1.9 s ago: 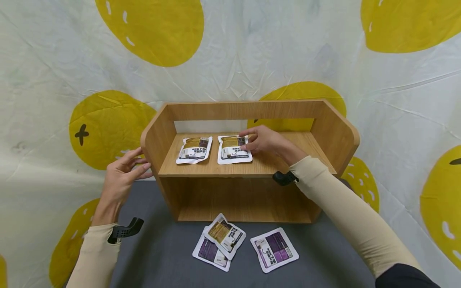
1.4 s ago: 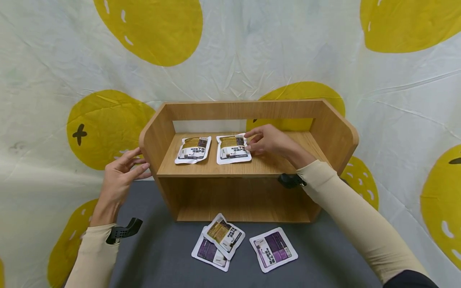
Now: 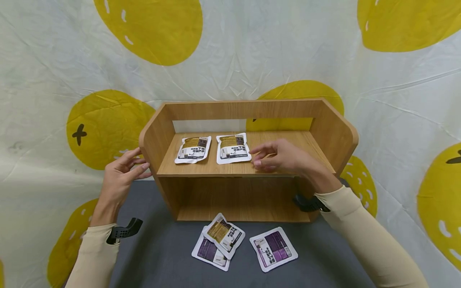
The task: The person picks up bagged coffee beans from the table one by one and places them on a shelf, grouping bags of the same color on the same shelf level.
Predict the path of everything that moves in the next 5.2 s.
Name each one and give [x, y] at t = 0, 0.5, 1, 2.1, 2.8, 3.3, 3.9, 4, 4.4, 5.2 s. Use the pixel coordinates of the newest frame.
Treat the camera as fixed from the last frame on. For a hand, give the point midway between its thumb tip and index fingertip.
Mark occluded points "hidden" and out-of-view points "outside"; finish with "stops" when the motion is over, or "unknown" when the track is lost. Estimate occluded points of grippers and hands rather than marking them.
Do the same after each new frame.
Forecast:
right hand: [257, 160] [251, 179] [246, 195] [236, 212] [232, 216] [227, 221] [226, 227] [226, 229] [222, 230] [223, 234]

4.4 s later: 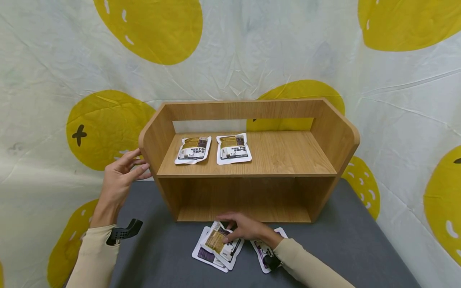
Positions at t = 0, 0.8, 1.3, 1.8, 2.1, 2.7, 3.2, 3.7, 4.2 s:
yellow and white coffee bag: [223, 243] [226, 245] [231, 249] [234, 248] [236, 245] [241, 242] [245, 235] [248, 225] [252, 208]
right hand: [223, 231] [223, 235] [230, 239] [234, 236] [237, 234] [242, 229] [246, 222] [251, 213] [259, 194]

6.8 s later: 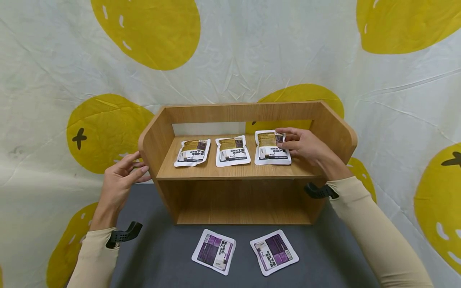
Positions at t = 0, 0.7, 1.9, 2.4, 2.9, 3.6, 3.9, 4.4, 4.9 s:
right hand: [282, 137] [283, 137] [282, 155] [278, 175] [278, 193] [270, 216] [271, 224] [274, 234] [280, 240]

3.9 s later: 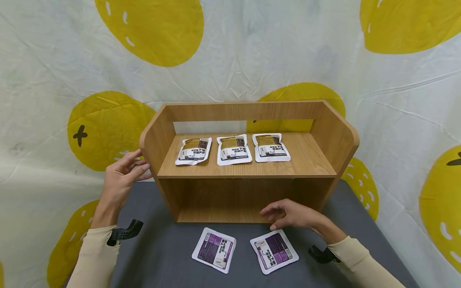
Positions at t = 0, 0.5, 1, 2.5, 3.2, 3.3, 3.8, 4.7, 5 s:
purple and white coffee bag: [274, 251] [274, 251] [273, 250] [257, 250] [259, 249] [259, 248] [257, 248] [254, 239] [246, 240]
right hand: [271, 222] [274, 233] [280, 239] [262, 240] [261, 237] [260, 239] [261, 241] [262, 240] [258, 238]

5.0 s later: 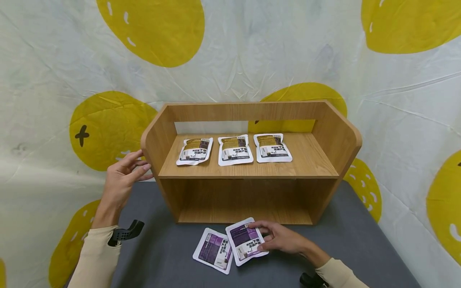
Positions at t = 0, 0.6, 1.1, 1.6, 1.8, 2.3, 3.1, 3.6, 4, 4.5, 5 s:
purple and white coffee bag: [247, 241] [232, 239] [224, 234] [214, 230] [212, 228] [207, 224] [202, 223] [201, 220] [200, 216] [200, 210] [199, 205]
right hand: [259, 239] [249, 241] [241, 241] [231, 237] [228, 235] [221, 233] [215, 231] [215, 233] [213, 231] [212, 226] [211, 221]

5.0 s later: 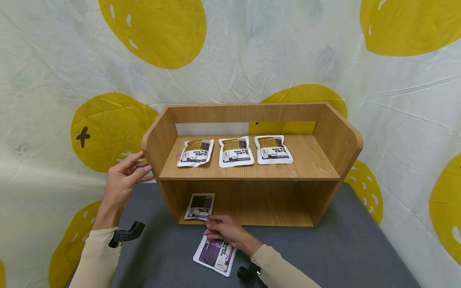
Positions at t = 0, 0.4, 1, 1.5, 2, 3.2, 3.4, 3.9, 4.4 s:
purple and white coffee bag: [215, 253] [215, 253] [215, 253] [217, 254] [224, 246] [229, 245] [230, 249] [227, 253] [226, 253]
right hand: [211, 223] [216, 224] [228, 239] [229, 246] [234, 240] [246, 245] [248, 252] [247, 260] [244, 260]

